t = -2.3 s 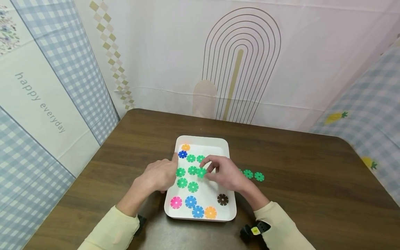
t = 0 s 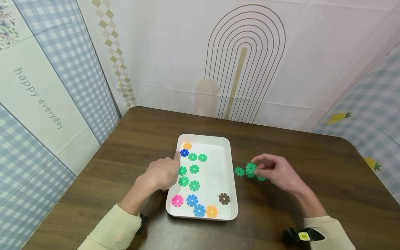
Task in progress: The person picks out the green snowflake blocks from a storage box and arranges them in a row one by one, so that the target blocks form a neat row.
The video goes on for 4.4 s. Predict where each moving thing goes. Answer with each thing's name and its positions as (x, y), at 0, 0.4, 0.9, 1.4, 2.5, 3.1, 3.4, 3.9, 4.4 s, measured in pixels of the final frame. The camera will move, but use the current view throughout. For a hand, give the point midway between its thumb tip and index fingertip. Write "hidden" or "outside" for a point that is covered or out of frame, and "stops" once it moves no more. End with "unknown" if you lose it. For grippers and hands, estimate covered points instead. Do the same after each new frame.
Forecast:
green snowflake block: (251, 169) (261, 170) (271, 174) (273, 177) stops
right hand: (254, 168) (263, 168) (274, 172) (275, 175) (277, 171) (257, 162) (242, 163) (217, 169) (201, 180)

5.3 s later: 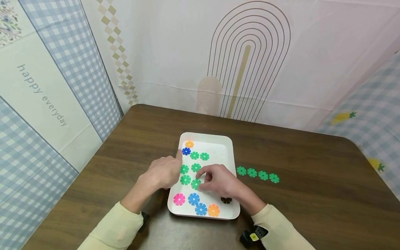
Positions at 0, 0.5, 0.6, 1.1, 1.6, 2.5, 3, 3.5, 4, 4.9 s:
green snowflake block: (196, 184) (196, 183) (196, 183) (198, 184) (199, 183) (203, 176) (216, 169) (231, 168) (252, 168) (279, 168)
right hand: (198, 183) (198, 184) (198, 184) (199, 185) (200, 184) (205, 177) (219, 170) (234, 168) (254, 169) (280, 168)

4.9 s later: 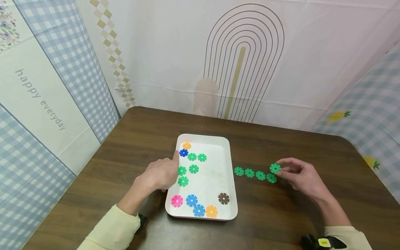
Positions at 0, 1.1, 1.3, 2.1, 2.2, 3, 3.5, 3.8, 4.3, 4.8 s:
green snowflake block: (276, 168) (283, 174) (283, 176) (284, 179) stops
right hand: (277, 168) (284, 173) (285, 175) (285, 178) (286, 178) (287, 176) (256, 159) (226, 162) (209, 166) (200, 168)

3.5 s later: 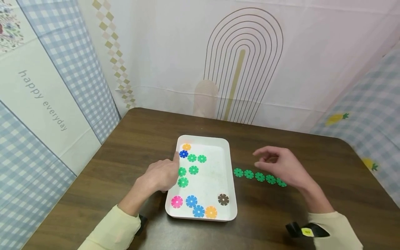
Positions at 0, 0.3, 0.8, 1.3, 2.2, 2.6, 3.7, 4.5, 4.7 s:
green snowflake block: (193, 170) (193, 170) (193, 170) (193, 170) (194, 170) (195, 172) (199, 171) (222, 168) (225, 168)
right hand: (255, 161) (226, 163) (209, 167) (200, 169) (196, 170) (197, 172) (202, 171) (225, 168) (228, 169)

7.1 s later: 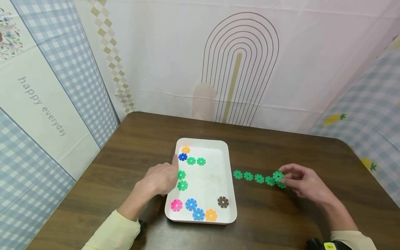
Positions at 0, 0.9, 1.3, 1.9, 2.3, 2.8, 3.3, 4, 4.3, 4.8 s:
green snowflake block: (278, 176) (292, 183) stops
right hand: (280, 175) (293, 181) (294, 183) (294, 183) (294, 179) (266, 166) (226, 169) (197, 179) (192, 183) (186, 185)

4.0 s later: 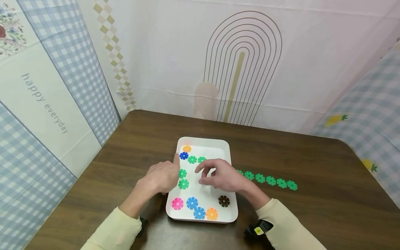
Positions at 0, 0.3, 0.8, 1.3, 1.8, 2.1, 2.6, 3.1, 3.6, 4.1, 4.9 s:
green snowflake block: (183, 183) (183, 183) (183, 183) (184, 184) (185, 185) (187, 185) (188, 184) (191, 181) (200, 173) (218, 169) (244, 173)
right hand: (198, 178) (193, 182) (187, 184) (186, 183) (187, 184) (188, 185) (189, 184) (193, 180) (203, 174) (220, 170) (246, 173)

